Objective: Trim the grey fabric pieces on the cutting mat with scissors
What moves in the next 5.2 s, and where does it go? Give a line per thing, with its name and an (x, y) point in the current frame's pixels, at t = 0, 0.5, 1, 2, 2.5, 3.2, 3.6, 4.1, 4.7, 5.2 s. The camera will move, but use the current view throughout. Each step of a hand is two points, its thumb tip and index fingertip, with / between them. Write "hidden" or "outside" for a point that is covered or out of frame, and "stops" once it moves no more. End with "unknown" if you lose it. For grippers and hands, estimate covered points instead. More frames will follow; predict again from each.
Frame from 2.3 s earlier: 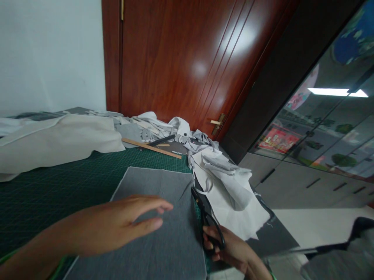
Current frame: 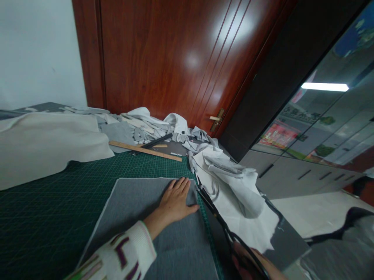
black tailor scissors: (222, 222) (221, 220) (221, 221) (216, 213) (214, 213) (214, 215) (212, 215) (212, 214) stops
right hand: (237, 243)/(231, 254) (235, 236)/(230, 260) (235, 237)/(230, 255) (224, 222)/(222, 245) (215, 217)/(216, 242) (216, 227)/(216, 244) (212, 223)/(212, 239) (212, 224)/(214, 241) (211, 223)/(213, 241) (208, 225)/(217, 240)

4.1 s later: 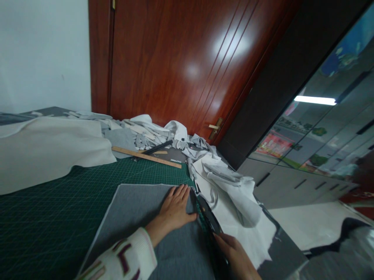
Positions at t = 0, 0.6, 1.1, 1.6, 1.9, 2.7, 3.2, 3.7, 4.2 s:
black tailor scissors: (212, 222) (211, 223) (210, 221) (212, 220) (211, 220) (214, 218) (226, 190) (221, 194) (217, 204)
dark grey fabric panel: (152, 233) (152, 233) (152, 233) (152, 233) (152, 233) (152, 233) (152, 233) (151, 230) outside
left hand: (197, 214)/(190, 189) (198, 215)/(189, 189) (198, 216)/(189, 189) (198, 215)/(187, 188) (197, 215)/(187, 188) (198, 215)/(187, 189) (183, 199)/(177, 183) (166, 184)/(165, 181) (127, 111)/(132, 109)
right hand: (212, 233)/(214, 251) (211, 231)/(212, 251) (207, 233)/(217, 249) (210, 224)/(216, 246) (208, 223)/(214, 243) (214, 218)/(218, 236) (228, 195)/(234, 209) (226, 203)/(229, 213) (229, 211)/(227, 210)

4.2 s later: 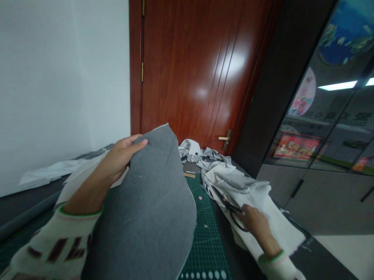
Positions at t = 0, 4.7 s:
dark grey fabric panel: (149, 210) (100, 171)
left hand: (151, 141)/(154, 139) (106, 194)/(108, 183)
right hand: (240, 211)/(240, 212) (207, 229)/(204, 224)

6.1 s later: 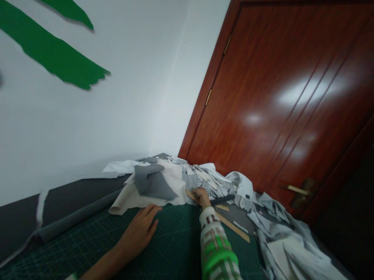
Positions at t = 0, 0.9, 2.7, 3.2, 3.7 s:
small light grey fabric scrap: (193, 184) (247, 208) (239, 231) stops
long light grey fleece fabric: (263, 210) hidden hidden hidden (271, 197)
left hand: (155, 219)/(162, 213) (159, 219)/(165, 214) (158, 230)/(168, 219) (159, 231)/(169, 221) (160, 228)/(171, 221)
right hand: (190, 187)/(192, 186) (246, 190)/(243, 189) unknown

